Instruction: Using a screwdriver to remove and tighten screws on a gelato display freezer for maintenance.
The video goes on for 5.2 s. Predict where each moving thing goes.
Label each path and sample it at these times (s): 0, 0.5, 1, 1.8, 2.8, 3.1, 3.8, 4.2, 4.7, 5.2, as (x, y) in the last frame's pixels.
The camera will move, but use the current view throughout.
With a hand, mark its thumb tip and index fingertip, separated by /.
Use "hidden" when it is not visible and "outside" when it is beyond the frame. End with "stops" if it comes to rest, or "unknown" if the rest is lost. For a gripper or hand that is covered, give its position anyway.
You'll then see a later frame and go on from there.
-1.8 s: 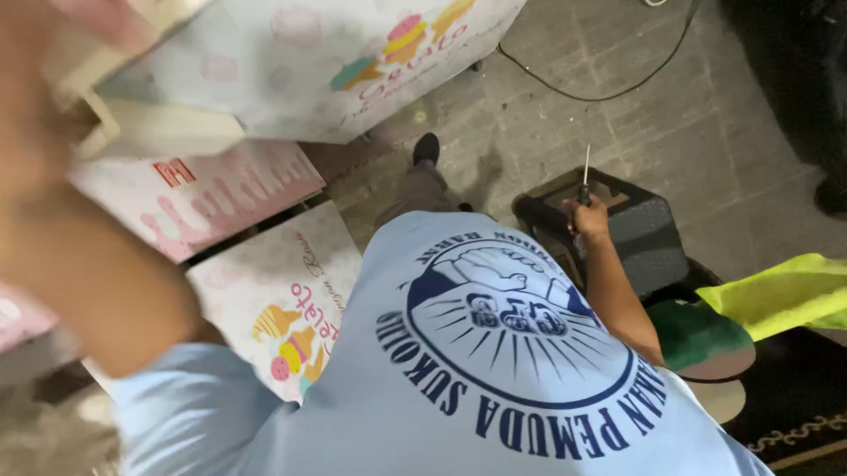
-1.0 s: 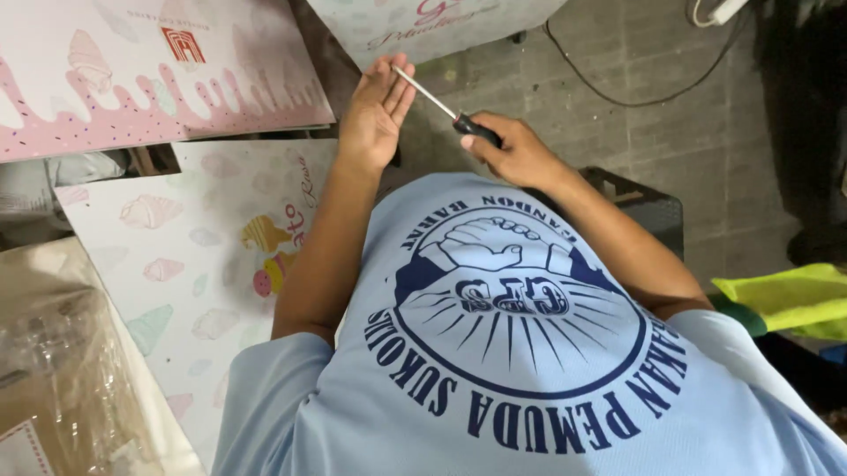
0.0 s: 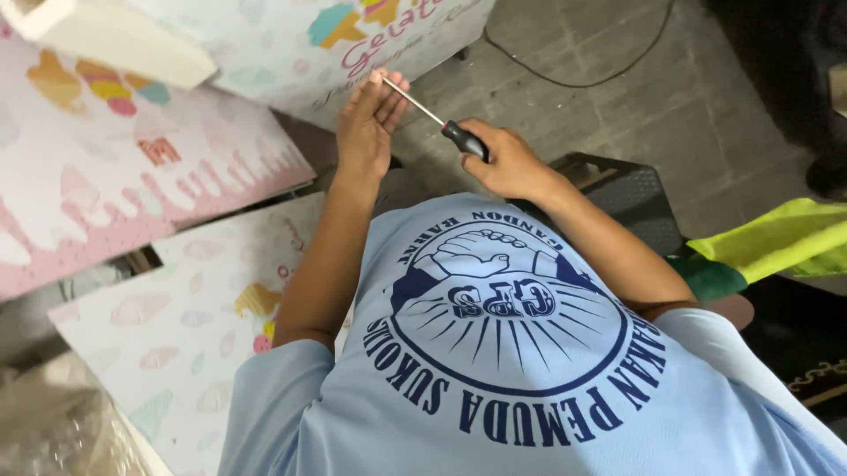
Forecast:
black-handled screwdriver: (443, 126) outside outside outside outside outside outside outside outside outside
left hand: (372, 80)/(384, 71) outside outside outside outside outside outside outside outside outside
right hand: (470, 160)/(451, 133) outside outside outside outside (564, 6)/outside outside outside outside outside

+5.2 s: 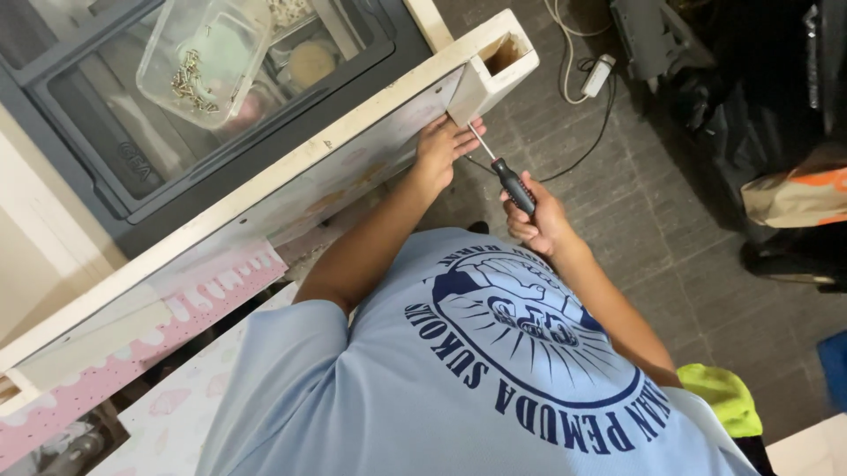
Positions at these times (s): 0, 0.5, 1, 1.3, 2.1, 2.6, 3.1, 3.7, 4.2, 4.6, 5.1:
black-handled screwdriver: (499, 165) (497, 164) (495, 165) (491, 169) (488, 171) (489, 169) (492, 170) (484, 173) (483, 179) (474, 173) (493, 181)
left hand: (459, 116)/(465, 113) (456, 113)/(461, 111) (453, 116)/(458, 112) (457, 114)/(460, 115) (457, 113)/(459, 111) (458, 115)/(459, 110) (457, 123)/(458, 117) (452, 119)/(453, 113) (453, 123)/(452, 115) (438, 170)/(424, 144) (158, 220)/(182, 200)
right hand: (532, 172)/(504, 195) (529, 177)/(497, 194) (529, 178)/(497, 193) (502, 202)/(500, 189) (508, 192)/(491, 192) (490, 195)/(497, 187) (489, 201)/(505, 184) (480, 198)/(490, 192) (488, 192)/(483, 187) (488, 177)/(484, 179) (504, 190)/(488, 185)

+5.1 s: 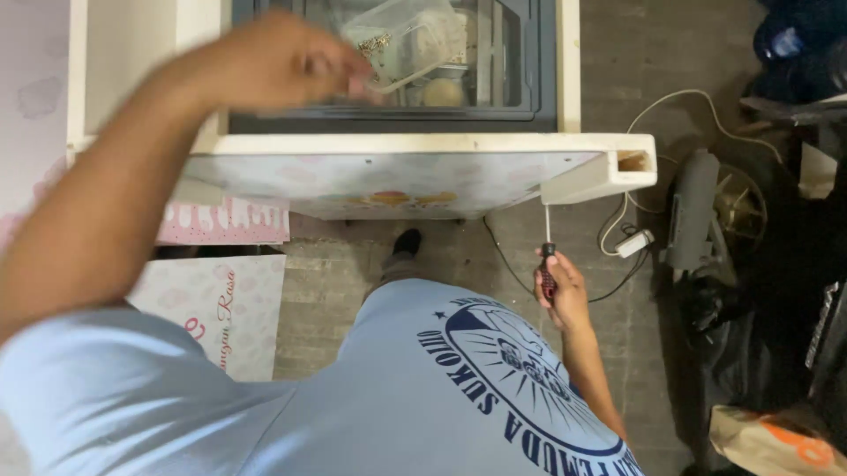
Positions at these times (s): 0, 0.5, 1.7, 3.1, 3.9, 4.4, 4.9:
black-handled screwdriver: (548, 249) (561, 293) (499, 321) (377, 302) (330, 237) (340, 242) (341, 238)
left hand: (342, 88)/(362, 88) (372, 9)/(375, 2) unknown
right hand: (554, 261)/(541, 250) (564, 305)/(553, 300) (495, 309)/(491, 308) (382, 315)/(388, 314) (332, 248)/(330, 247) stops

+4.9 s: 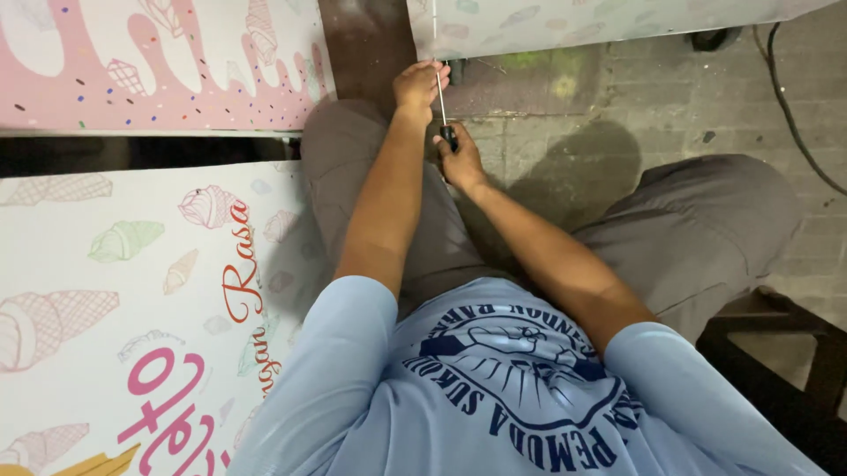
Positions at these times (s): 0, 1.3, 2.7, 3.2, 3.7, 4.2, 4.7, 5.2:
black-handled screwdriver: (445, 122) (450, 123) (445, 125) (442, 123) (441, 122) (451, 122) (435, 122) (428, 116)
left hand: (434, 68)/(433, 60) (449, 88)/(450, 89) (442, 78)/(444, 90) (439, 78)/(441, 82) (438, 75)/(436, 80) (439, 93)/(448, 94) (434, 85)/(430, 90) (428, 77)/(424, 83)
right hand: (439, 140)/(441, 133) (451, 157)/(461, 153) (461, 152)/(447, 159) (463, 153)/(436, 156) (459, 155)/(444, 163) (471, 149)/(457, 159) (434, 159)/(445, 154) (436, 153)/(437, 151)

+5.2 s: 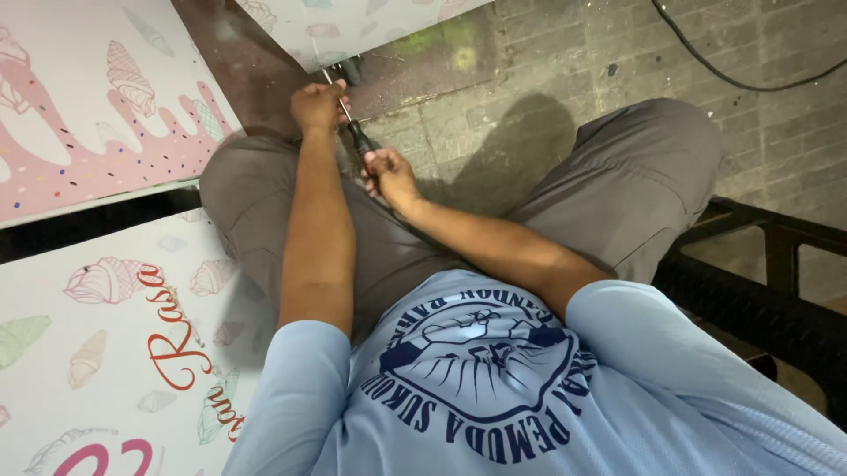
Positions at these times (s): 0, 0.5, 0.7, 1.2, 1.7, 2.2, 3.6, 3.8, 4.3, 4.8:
black-handled screwdriver: (352, 124) (365, 127) (370, 125) (373, 124) (365, 126) stops
left hand: (339, 85)/(337, 92) (350, 84)/(348, 90) (354, 82)/(353, 88) (355, 101)/(362, 96) (357, 92)/(358, 93) (354, 89)/(352, 95) (347, 85)/(350, 86) (345, 86)/(347, 89) (341, 94)/(342, 87) (343, 96)/(338, 81)
right hand: (372, 158)/(373, 156) (382, 159)/(387, 156) (394, 150)/(386, 156) (401, 146)/(393, 161) (387, 156)/(388, 153) (375, 165)/(379, 161) (366, 150)/(375, 132) (368, 141)/(360, 138) (365, 148)/(363, 138) (368, 152)/(372, 133)

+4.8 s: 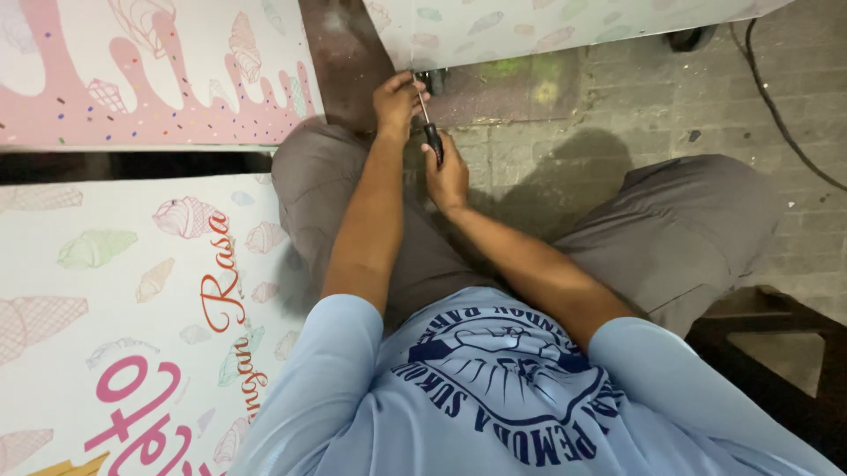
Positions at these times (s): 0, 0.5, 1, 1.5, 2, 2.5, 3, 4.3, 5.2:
black-handled screwdriver: (427, 123) (427, 132) (424, 133) (421, 117) (443, 142) (632, 113) outside outside outside
left hand: (414, 90)/(413, 75) (415, 96)/(416, 82) (407, 86)/(410, 77) (403, 50)/(394, 41) unknown
right hand: (427, 149)/(435, 131) (425, 151)/(431, 145) (438, 134)/(422, 139) (428, 113)/(415, 121) (450, 140)/(455, 156) (670, 115)/(634, 160) outside outside outside

